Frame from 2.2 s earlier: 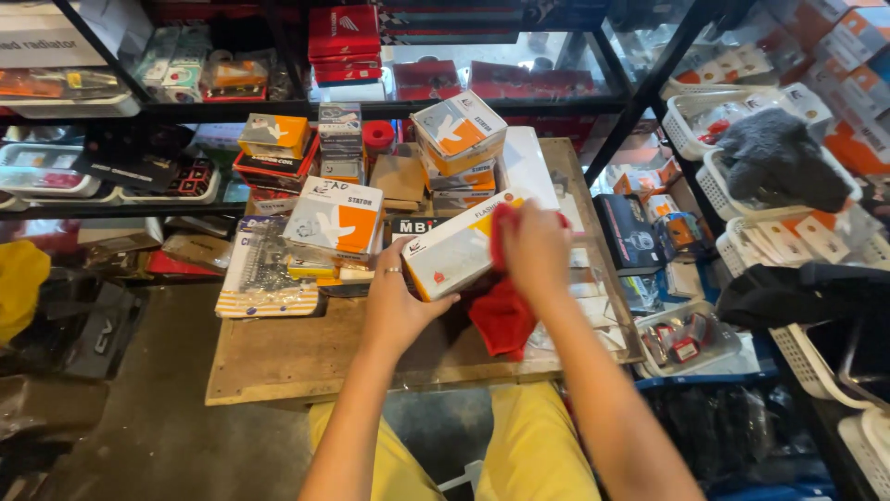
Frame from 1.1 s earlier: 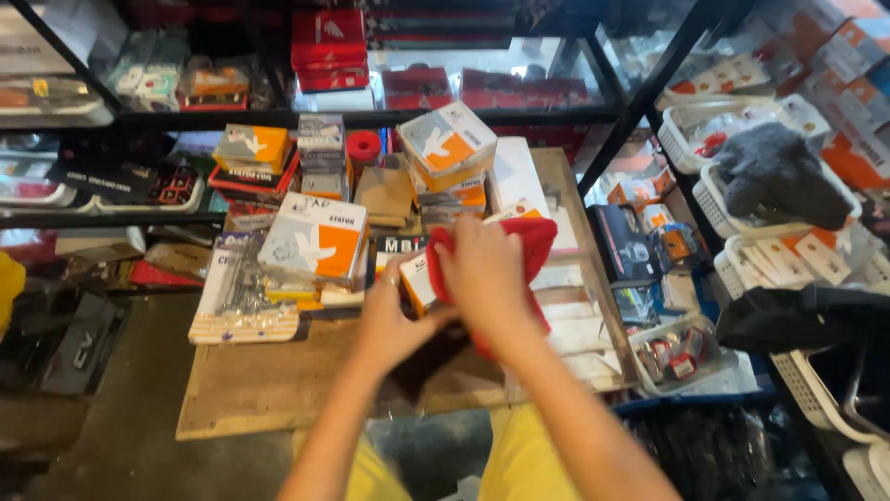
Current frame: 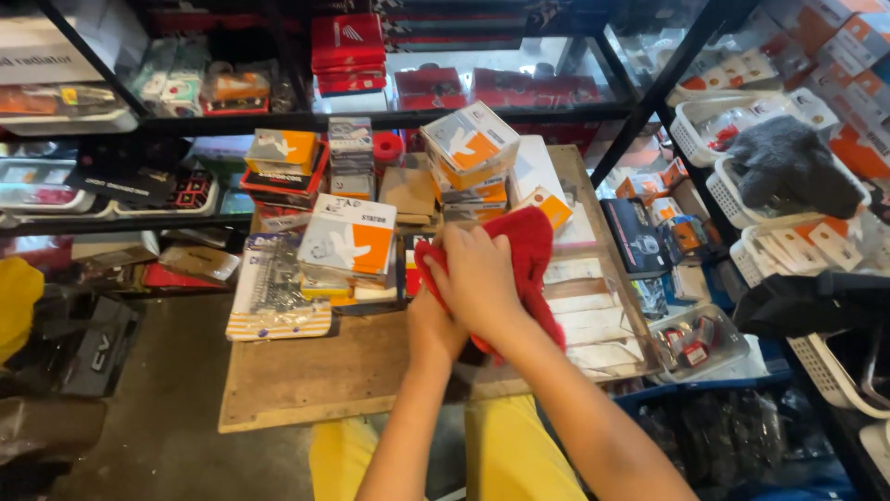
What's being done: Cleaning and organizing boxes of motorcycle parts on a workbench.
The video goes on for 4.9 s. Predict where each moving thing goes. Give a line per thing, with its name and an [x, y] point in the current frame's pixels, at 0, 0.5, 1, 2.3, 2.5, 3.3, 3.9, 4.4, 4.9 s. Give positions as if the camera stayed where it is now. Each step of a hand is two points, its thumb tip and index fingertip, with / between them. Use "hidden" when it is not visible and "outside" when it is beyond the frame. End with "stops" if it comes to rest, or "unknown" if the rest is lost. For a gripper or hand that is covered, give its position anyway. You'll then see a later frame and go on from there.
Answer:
white and orange flasher box: [545, 212] [487, 265] [465, 282] [479, 256] [482, 251] [474, 231] [482, 254] [432, 257] [513, 287]
red cloth: [517, 267] [531, 299] [519, 290] [514, 275] [538, 304] [535, 263] [585, 292] [540, 326] [584, 337]
left hand: [476, 304]/[449, 270] [492, 301]/[446, 272] [484, 311]/[441, 275] [503, 266]/[459, 197] [503, 279]/[442, 236] [498, 252]/[449, 218] [497, 276]/[449, 244] [353, 304]/[373, 220] [402, 297]/[431, 248]
right hand: [426, 262]/[440, 247] [513, 207]/[530, 200] [468, 230]/[480, 216] [470, 212]/[484, 197] [500, 206]/[516, 198] [534, 240]/[573, 201] [528, 290]/[524, 214] [604, 255]/[513, 234] [643, 258]/[608, 250]

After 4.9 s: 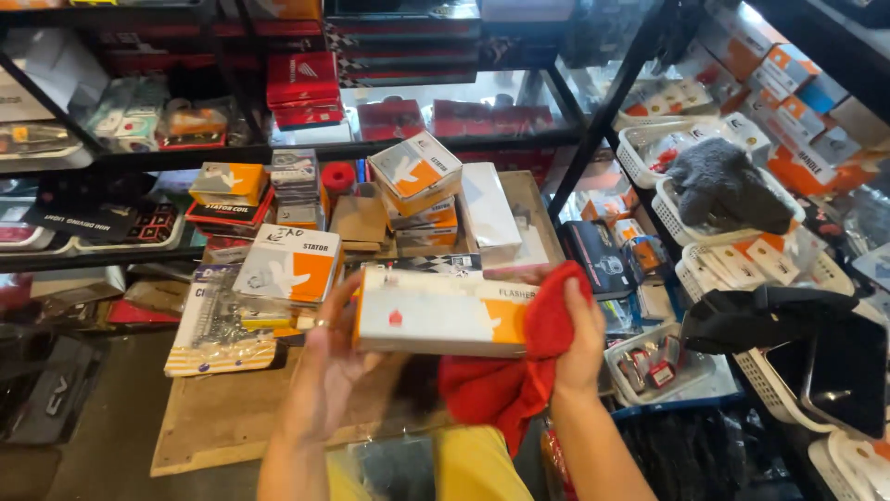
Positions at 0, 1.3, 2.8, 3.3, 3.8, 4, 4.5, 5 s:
white and orange flasher box: [442, 315] [447, 304] [423, 261] stops
red cloth: [517, 362] [556, 301] stops
left hand: [317, 329]/[360, 277] [446, 357]/[434, 284] [334, 388]/[327, 355] [329, 388]/[270, 365] [325, 386]/[262, 365] [292, 366]/[250, 332] [297, 319]/[295, 272] [294, 315]/[283, 253]
right hand: [572, 282]/[544, 274] [533, 309]/[546, 277] stops

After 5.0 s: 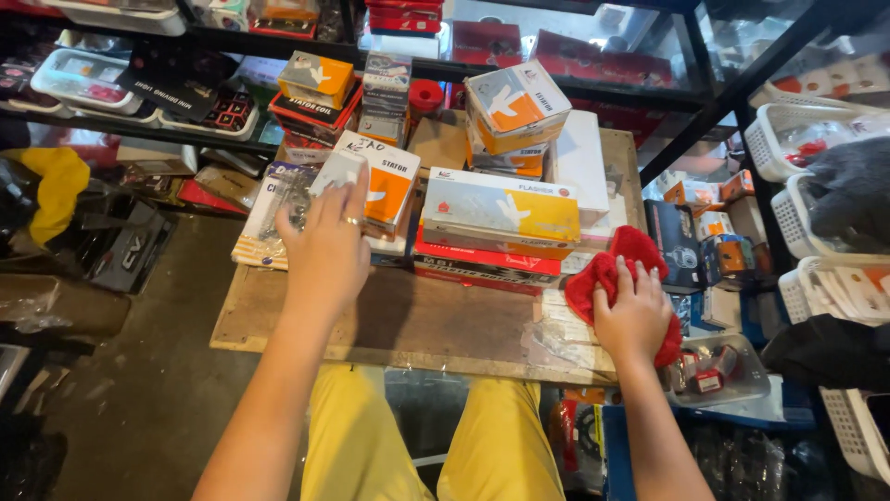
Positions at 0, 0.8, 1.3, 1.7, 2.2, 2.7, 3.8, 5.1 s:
red cloth: [623, 288] [623, 288] [627, 288] [674, 246] [605, 187] [615, 208] [624, 263] [646, 279]
plain white box: [580, 163] [580, 163] [580, 163] [580, 163] [573, 116] [582, 151] [585, 306] [583, 279]
left hand: [359, 240]/[361, 172] [316, 266]/[256, 249] [242, 271]/[196, 261] [262, 260]/[218, 253] [266, 265]/[224, 258] [269, 262]/[226, 256] [263, 259]/[230, 262] [510, 330]/[511, 304]
right hand: [600, 290]/[619, 260] [599, 289]/[619, 260] [606, 290]/[625, 263] [709, 233]/[723, 239] [544, 163]/[569, 128] [566, 206]/[585, 160] [568, 265]/[607, 214] [648, 257]/[683, 249]

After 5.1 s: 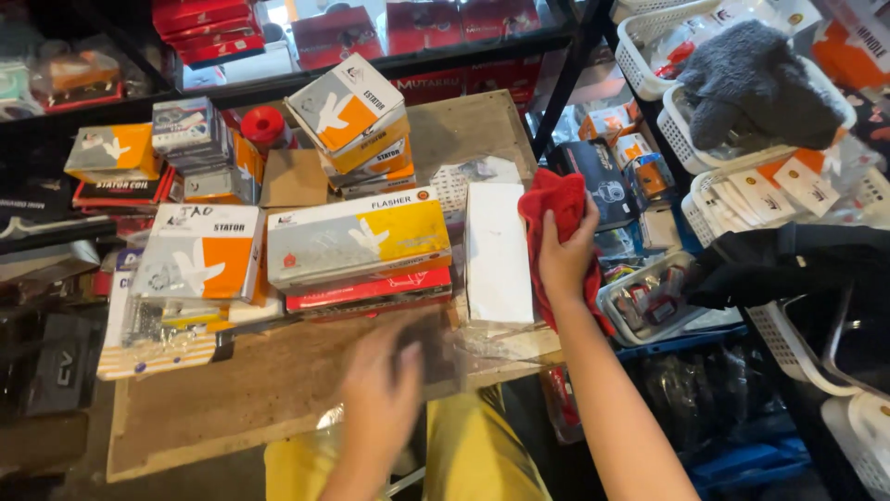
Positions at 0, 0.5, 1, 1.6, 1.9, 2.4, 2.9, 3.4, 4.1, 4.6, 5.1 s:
red cloth: [556, 237] [559, 246] [556, 245] [552, 262] [490, 314] [529, 289] [527, 289] [527, 297] [542, 302] [545, 300] [550, 323]
plain white box: [498, 253] [499, 266] [479, 312] [479, 304] [472, 311] [459, 324] [439, 317] [462, 309] [496, 298] [494, 309] [495, 325]
left hand: [411, 349]/[409, 319] [498, 311]/[462, 290] [440, 345]/[427, 304] [471, 360]/[426, 319] [454, 352]/[436, 311] [474, 353]/[433, 306] [473, 371]/[439, 301] [460, 364]/[444, 318] [517, 351]/[458, 294] [520, 347]/[465, 307] [505, 376]/[445, 317]
right hand: [552, 213]/[585, 194] [561, 223]/[579, 208] [566, 223]/[576, 210] [563, 274]/[563, 267] [436, 351]/[436, 303] [504, 279]/[541, 236] [482, 322]/[490, 273] [458, 355]/[470, 302] [559, 272]/[550, 289] [552, 282]/[540, 284] [568, 297]/[531, 279]

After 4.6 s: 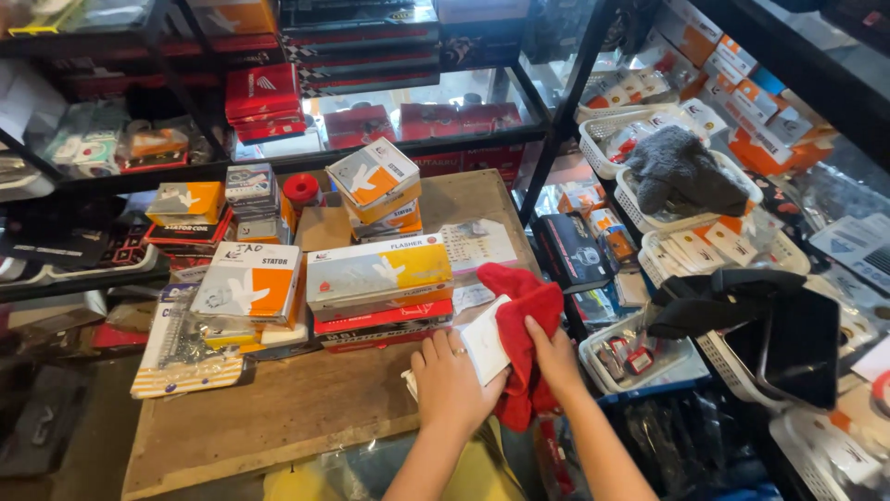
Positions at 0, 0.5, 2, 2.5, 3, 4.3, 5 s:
red cloth: [526, 337] [531, 350] hidden hidden hidden [564, 350] [526, 312]
plain white box: [483, 345] [483, 355] [409, 388] [476, 430] [460, 399] [471, 432] [383, 400]
left hand: [506, 374]/[459, 340] [493, 393]/[443, 344] [353, 408]/[392, 365] [430, 427]/[468, 448] [460, 433]/[467, 409] [455, 452]/[443, 426] [400, 440]/[373, 408]

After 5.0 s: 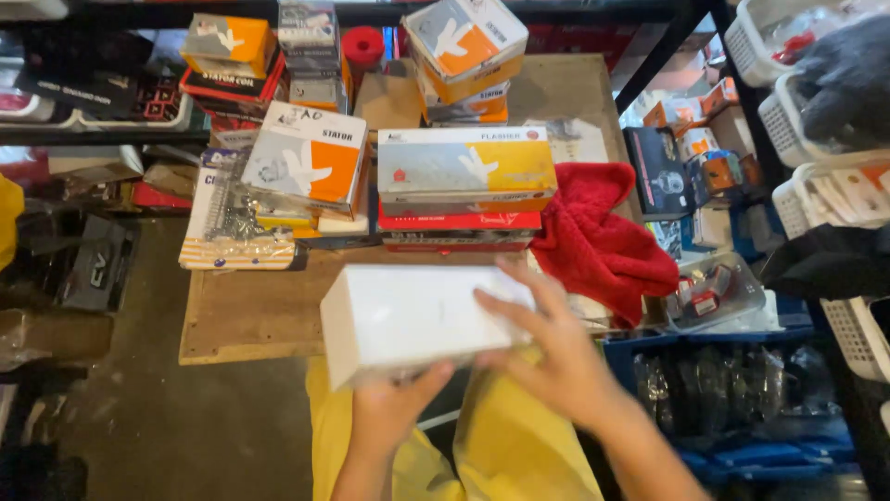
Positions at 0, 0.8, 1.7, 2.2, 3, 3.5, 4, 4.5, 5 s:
plain white box: [428, 320] [450, 275] [443, 282] stops
left hand: [439, 364]/[412, 324] [443, 309]/[442, 292] [431, 311]/[435, 291] [431, 311]/[433, 291] [434, 311]/[431, 289] [432, 309]/[429, 290] [433, 312]/[410, 277] [431, 315]/[422, 285] [430, 313]/[412, 282]
right hand: [480, 361]/[481, 296] [486, 299]/[481, 287] [470, 360]/[467, 352] [472, 358]/[467, 353] [470, 377]/[473, 375] [447, 322]/[448, 326] [443, 322]/[443, 329] [446, 318]/[448, 316] [454, 309]/[449, 300]

